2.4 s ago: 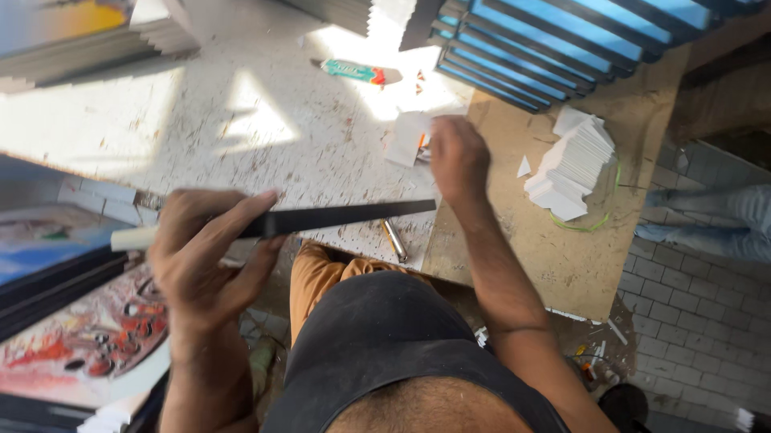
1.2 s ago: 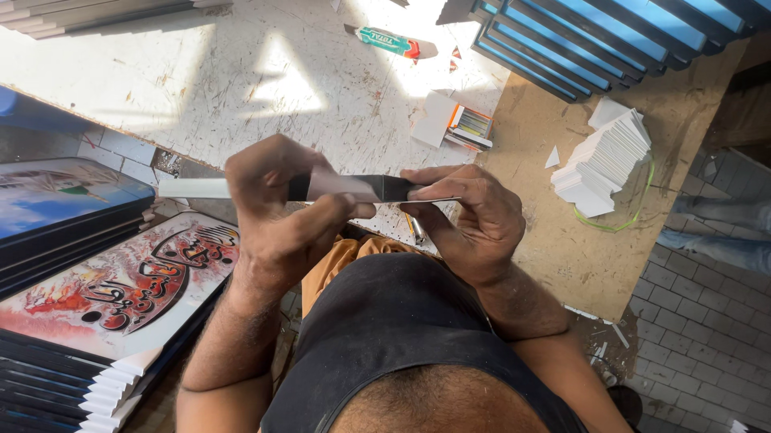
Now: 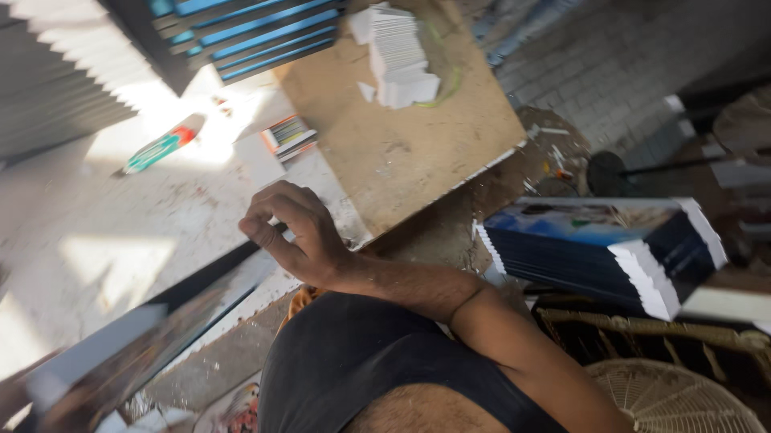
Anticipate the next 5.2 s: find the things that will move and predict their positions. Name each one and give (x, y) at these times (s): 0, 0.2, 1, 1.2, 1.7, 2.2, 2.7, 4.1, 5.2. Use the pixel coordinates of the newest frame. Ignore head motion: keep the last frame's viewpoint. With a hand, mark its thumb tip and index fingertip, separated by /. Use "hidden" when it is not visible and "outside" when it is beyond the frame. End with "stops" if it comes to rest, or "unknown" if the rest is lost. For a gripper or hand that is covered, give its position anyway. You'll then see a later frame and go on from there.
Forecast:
black-framed clock tower and Kaaba picture: (157, 331) (158, 298) (125, 326) (127, 348) (126, 350) (136, 346) (131, 353) outside outside
metal stapler: (299, 240) (306, 229) (314, 261) (292, 287) (267, 300) (280, 299) (310, 286) stops
white card corner protector: (96, 355) (124, 347) (218, 313) (232, 308) (260, 298) (262, 297) (258, 301) (141, 408) hidden
white card corner protector: hidden hidden hidden hidden hidden hidden (263, 183) (222, 264) (155, 428)
left hand: (203, 357)/(175, 338) (214, 350)/(192, 339) (274, 297)/(262, 297) (274, 303)/(262, 306) (273, 303)/(261, 305) (272, 316)/(255, 308) (212, 428)/(205, 424) outside outside
right hand: (249, 230)/(259, 229) (295, 235)/(306, 208) (314, 272)/(331, 256) (300, 292)/(321, 272) (282, 301)/(301, 281) (296, 292)/(314, 274) (283, 216)/(285, 191) (268, 274)/(263, 256) (195, 414)/(176, 384)

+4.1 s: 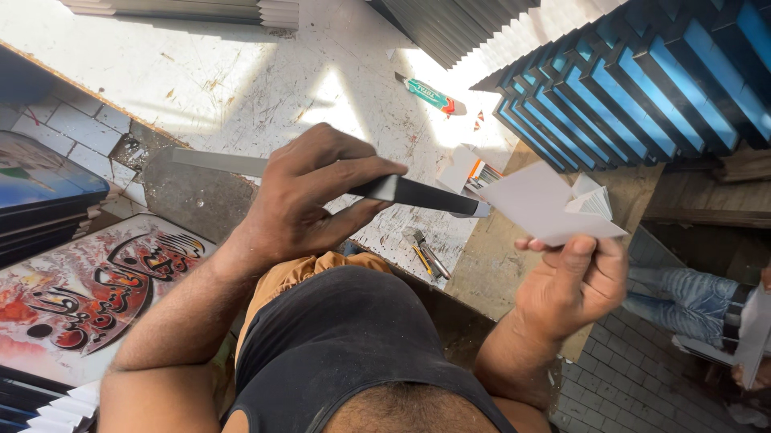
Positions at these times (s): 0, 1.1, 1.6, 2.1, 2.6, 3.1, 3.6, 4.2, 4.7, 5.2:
black-framed clock tower and Kaaba picture: (337, 183) (301, 180) (320, 179) (299, 148) (280, 153) (276, 154) (284, 156) (292, 146) (290, 170) (353, 164)
metal stapler: (425, 253) (425, 253) (417, 249) (411, 246) (400, 245) (382, 238) (383, 240) (405, 248) (410, 253) (410, 253)
white card corner protector: (479, 209) hidden hidden (418, 141) (376, 112) (375, 108) (379, 111) (384, 106) hidden hidden
white card corner protector: (548, 207) (431, 219) (428, 245) (413, 205) (377, 215) (375, 221) (375, 218) (374, 215) (433, 193) (481, 213)
white card corner protector: hidden hidden hidden hidden hidden hidden hidden (460, 170) (468, 177) (481, 164)
left hand: (387, 204)/(396, 168) (410, 235)/(409, 204) (419, 255)/(440, 214) (402, 222)/(403, 203) (373, 230)/(368, 221) (374, 235)/(365, 223) (376, 237)/(368, 226) (229, 209)/(230, 204) (206, 207)/(224, 191) (338, 163)/(354, 118)
right hand: (575, 243)/(568, 231) (436, 239)/(461, 216) (431, 210)/(421, 229) (402, 245)/(422, 240) (392, 248)/(409, 254) (380, 242)/(396, 249) (378, 242)/(395, 250) (402, 243)/(426, 253) (453, 187)/(463, 188) (489, 168)/(490, 166)

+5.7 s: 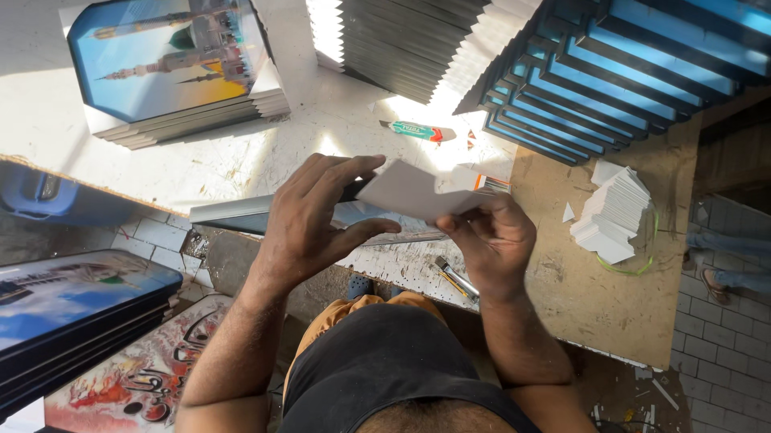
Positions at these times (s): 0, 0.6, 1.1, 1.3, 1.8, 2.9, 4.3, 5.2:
black-framed clock tower and Kaaba picture: (337, 216) (328, 215) (332, 212) (332, 210) (313, 199) (334, 207) (378, 236) (373, 229)
metal stapler: (455, 278) hidden hidden hidden (434, 262) (435, 267) (470, 272) (470, 272)
white card corner protector: hidden hidden hidden hidden hidden (269, 169) (299, 201) (288, 235)
white card corner protector: hidden hidden hidden hidden (390, 136) (362, 132) hidden hidden
white card corner protector: (412, 192) (382, 191) (393, 215) (395, 223) (375, 220) (420, 256) (476, 234) hidden
white card corner protector: hidden hidden hidden hidden hidden (467, 189) (469, 189) (479, 208)
left hand: (392, 229)/(375, 164) (374, 207)/(362, 190) (387, 231)/(385, 187) (384, 234)/(389, 199) (379, 230)/(371, 214) (423, 267)/(413, 262) (328, 298)/(322, 284) (469, 239)/(450, 184)
right hand: (442, 220)/(453, 202) (407, 212)/(415, 196) (397, 187)/(389, 211) (387, 192)/(379, 215) (428, 268)/(451, 256) (432, 273)/(448, 274) (470, 200)/(477, 199) (513, 230)/(532, 209)

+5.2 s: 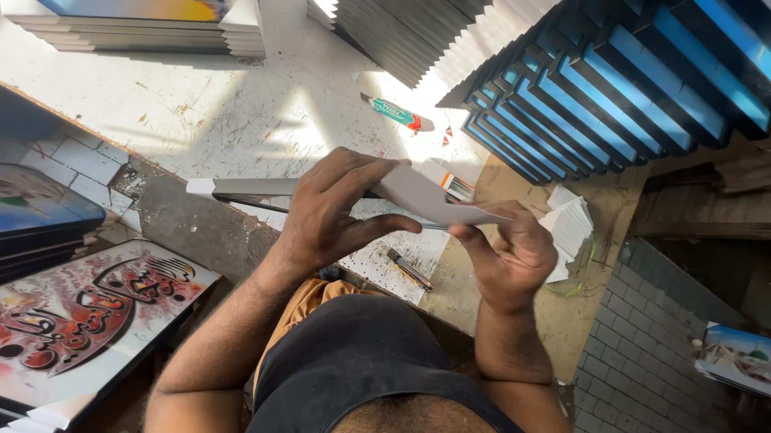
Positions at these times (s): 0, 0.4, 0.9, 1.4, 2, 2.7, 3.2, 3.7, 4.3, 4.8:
black-framed clock tower and Kaaba picture: (307, 198) (302, 198) (313, 197) (373, 201) (364, 163) (291, 176) stops
metal stapler: (410, 269) (410, 269) (410, 269) (410, 269) (410, 269) (395, 257) (387, 251) (385, 255) (384, 260) (380, 262)
white card corner protector: (200, 186) (196, 189) (203, 176) (288, 149) (242, 166) (223, 239) (225, 243) (223, 245) (227, 242) (227, 237)
white card corner protector: hidden hidden hidden hidden (469, 149) (369, 126) stops
white card corner protector: (428, 198) (414, 201) (419, 215) (430, 237) (384, 167) (381, 230) stops
left hand: (410, 229)/(401, 165) (404, 215)/(382, 183) (406, 227)/(403, 206) (419, 248)/(440, 211) (381, 184)/(383, 161) (376, 242)/(370, 232) stops
right hand: (457, 228)/(479, 210) (438, 219)/(456, 205) (429, 231)/(448, 209) (430, 210)/(410, 223) (425, 237)/(437, 232) (394, 262)/(410, 266) (386, 253)/(402, 259) stops

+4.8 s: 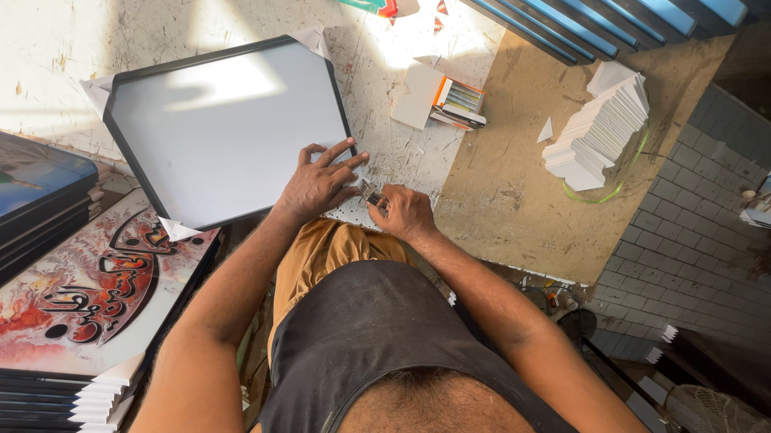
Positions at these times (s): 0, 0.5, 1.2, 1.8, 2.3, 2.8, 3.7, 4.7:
black-framed clock tower and Kaaba picture: (229, 135) (230, 140) (227, 158) (282, 139) (293, 97) (310, 34) outside outside
metal stapler: (375, 198) (373, 190) (419, 192) (443, 204) (501, 243) stops
white card corner protector: (96, 93) (100, 94) (100, 108) hidden hidden hidden hidden hidden
white card corner protector: (360, 182) (359, 179) (357, 175) (378, 184) hidden hidden hidden hidden
left hand: (358, 196)/(349, 181) (356, 195)/(349, 176) (360, 185)/(358, 161) (353, 202)/(347, 182) unknown
right hand: (372, 204)/(388, 204) (367, 200)/(384, 202) (405, 211)/(424, 204) (465, 219)/(492, 208) (477, 223)/(494, 217) (331, 212)/(337, 162) outside (264, 28)/outside

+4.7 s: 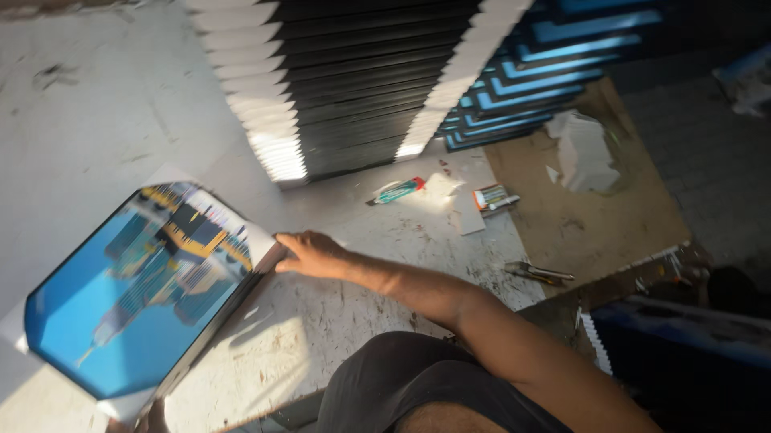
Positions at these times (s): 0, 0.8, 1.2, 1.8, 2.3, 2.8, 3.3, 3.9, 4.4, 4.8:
black-framed clock tower and Kaaba picture: (147, 295) hidden hidden (290, 260) stops
black-framed green dome mosque picture: hidden outside outside outside outside (627, 65) (443, 311) (460, 349) (441, 327) (475, 261)
white card corner protector: hidden hidden hidden (581, 200) (581, 200) (581, 200) (581, 200) (581, 200) (479, 214) (563, 173)
right hand: (282, 269)/(283, 240) (484, 214)/(474, 201) (481, 210)/(463, 176) (494, 3)/outside (621, 74)/(579, 48) (647, 185)/(631, 159) (448, 311)/(436, 294) (407, 271)/(404, 242) (395, 244)/(401, 241) (478, 222)/(471, 223)

